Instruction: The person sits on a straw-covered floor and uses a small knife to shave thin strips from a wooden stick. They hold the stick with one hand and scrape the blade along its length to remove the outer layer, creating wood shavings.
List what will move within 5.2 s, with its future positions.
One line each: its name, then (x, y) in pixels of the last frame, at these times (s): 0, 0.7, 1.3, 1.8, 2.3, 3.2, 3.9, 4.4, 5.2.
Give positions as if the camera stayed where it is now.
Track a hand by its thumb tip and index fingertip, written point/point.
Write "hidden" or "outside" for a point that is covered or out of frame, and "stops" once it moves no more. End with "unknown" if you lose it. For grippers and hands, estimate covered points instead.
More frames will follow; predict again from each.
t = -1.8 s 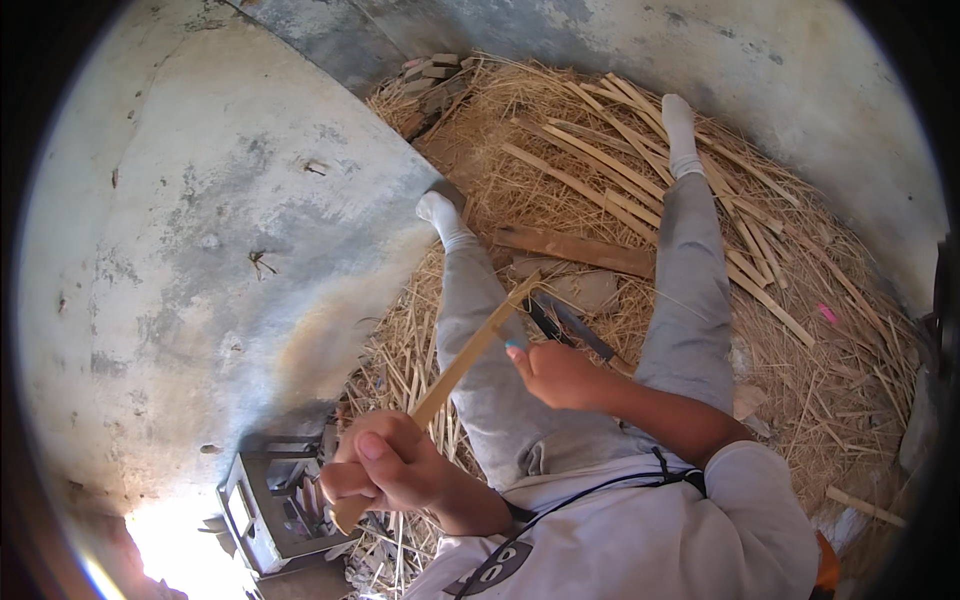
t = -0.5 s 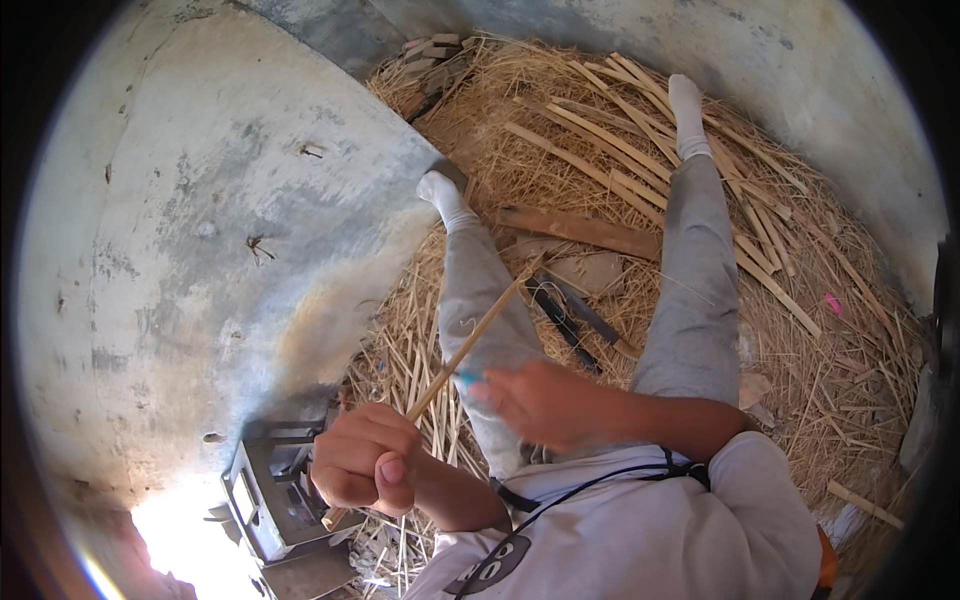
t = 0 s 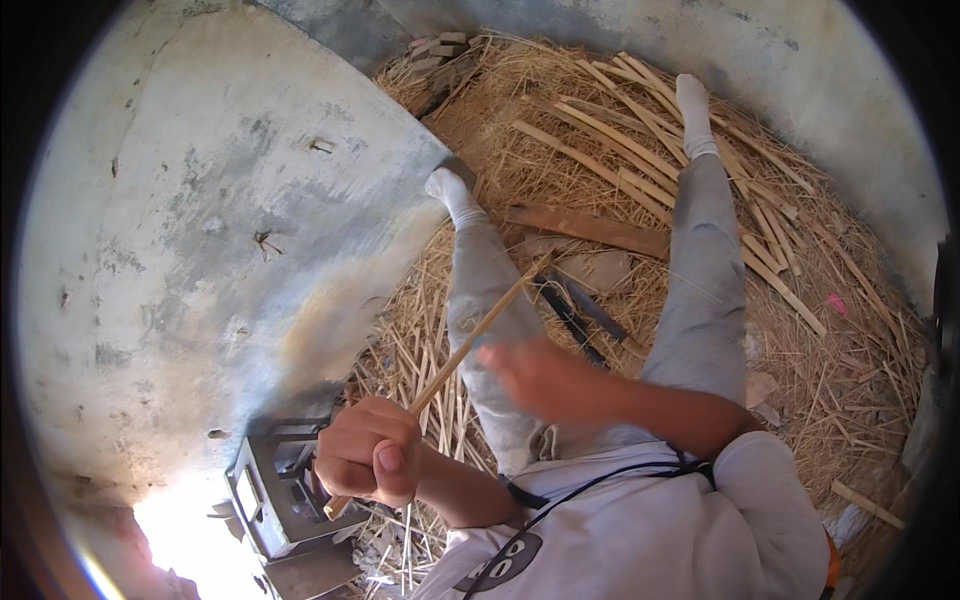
flat wooden stick: (456, 360) (444, 353) (436, 359) (429, 368) (441, 357) (466, 363) (424, 356) (442, 375) (447, 354)
small knife with turquoise handle: (483, 349) (486, 312) (508, 277) (479, 322) (469, 326) (492, 311) (476, 348) (482, 348) (455, 347)
left hand: (380, 442)/(369, 469) (338, 427)/(338, 453) (331, 390)/(333, 434) (335, 363)/(348, 419) (324, 357)/(342, 422) (362, 386)/(372, 445) (346, 402)/(336, 432) (401, 432)/(378, 465) (310, 406)/(333, 444)
right hand: (485, 359)/(505, 377) (497, 318)/(516, 343) (517, 288)/(523, 322) (489, 326)/(508, 352) (479, 335)/(491, 352) (516, 302)/(536, 341) (490, 345)/(519, 374) (490, 356)/(518, 376) (463, 361)/(488, 386)

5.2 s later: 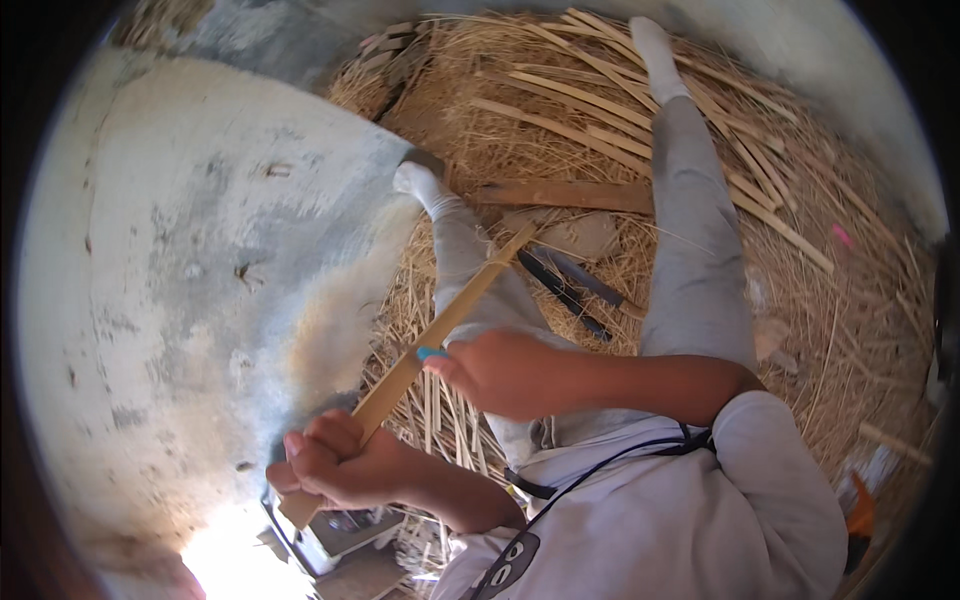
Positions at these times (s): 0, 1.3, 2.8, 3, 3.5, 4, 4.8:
flat wooden stick: (410, 366) (422, 374) (405, 426) (392, 430) (400, 446) (402, 417) (415, 419)
small knife with turquoise handle: (426, 352) (410, 395) (438, 397) (430, 390) (452, 391) (461, 334) (488, 310)
left hand: (286, 441)/(316, 472) (301, 450)/(328, 482) (345, 532)/(355, 542) (329, 501)/(344, 529) (366, 529)/(379, 549) (345, 524)/(369, 548) (361, 523)/(380, 550)
right hand: (433, 366)/(470, 385) (422, 402)/(471, 411) (447, 404)/(500, 414) (440, 400)/(494, 408) (470, 390)/(506, 397) (467, 348)/(510, 375) (491, 321)/(521, 340)

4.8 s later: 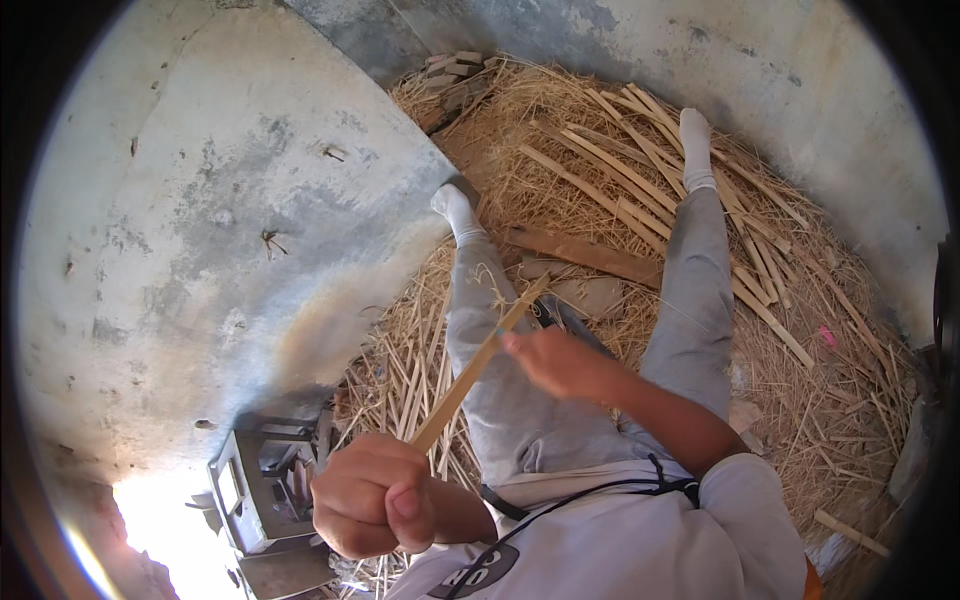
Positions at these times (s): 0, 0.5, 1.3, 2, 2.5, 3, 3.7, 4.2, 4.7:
flat wooden stick: (454, 396) (458, 392) (457, 393) (444, 421) (455, 421) (461, 421) (470, 411) (460, 412) (462, 408)
small knife with turquoise handle: (502, 336) (500, 335) (490, 343) (463, 415) (475, 414) (474, 441) (486, 392) (464, 420) (487, 366)
left hand: (383, 480)/(381, 517) (385, 480)/(376, 517) (386, 498)/(387, 510) (430, 526)/(385, 546) (433, 547)/(387, 556) (442, 567)/(435, 557) (444, 527)/(398, 552) (400, 501)/(388, 542) (364, 510)/(360, 527)
right hand: (505, 345)/(524, 370) (511, 336)/(530, 359) (503, 348)/(524, 371) (478, 435)/(524, 436) (490, 426)/(533, 435) (497, 425)/(532, 431) (497, 407)/(531, 426) (480, 420)/(519, 433) (493, 382)/(525, 404)

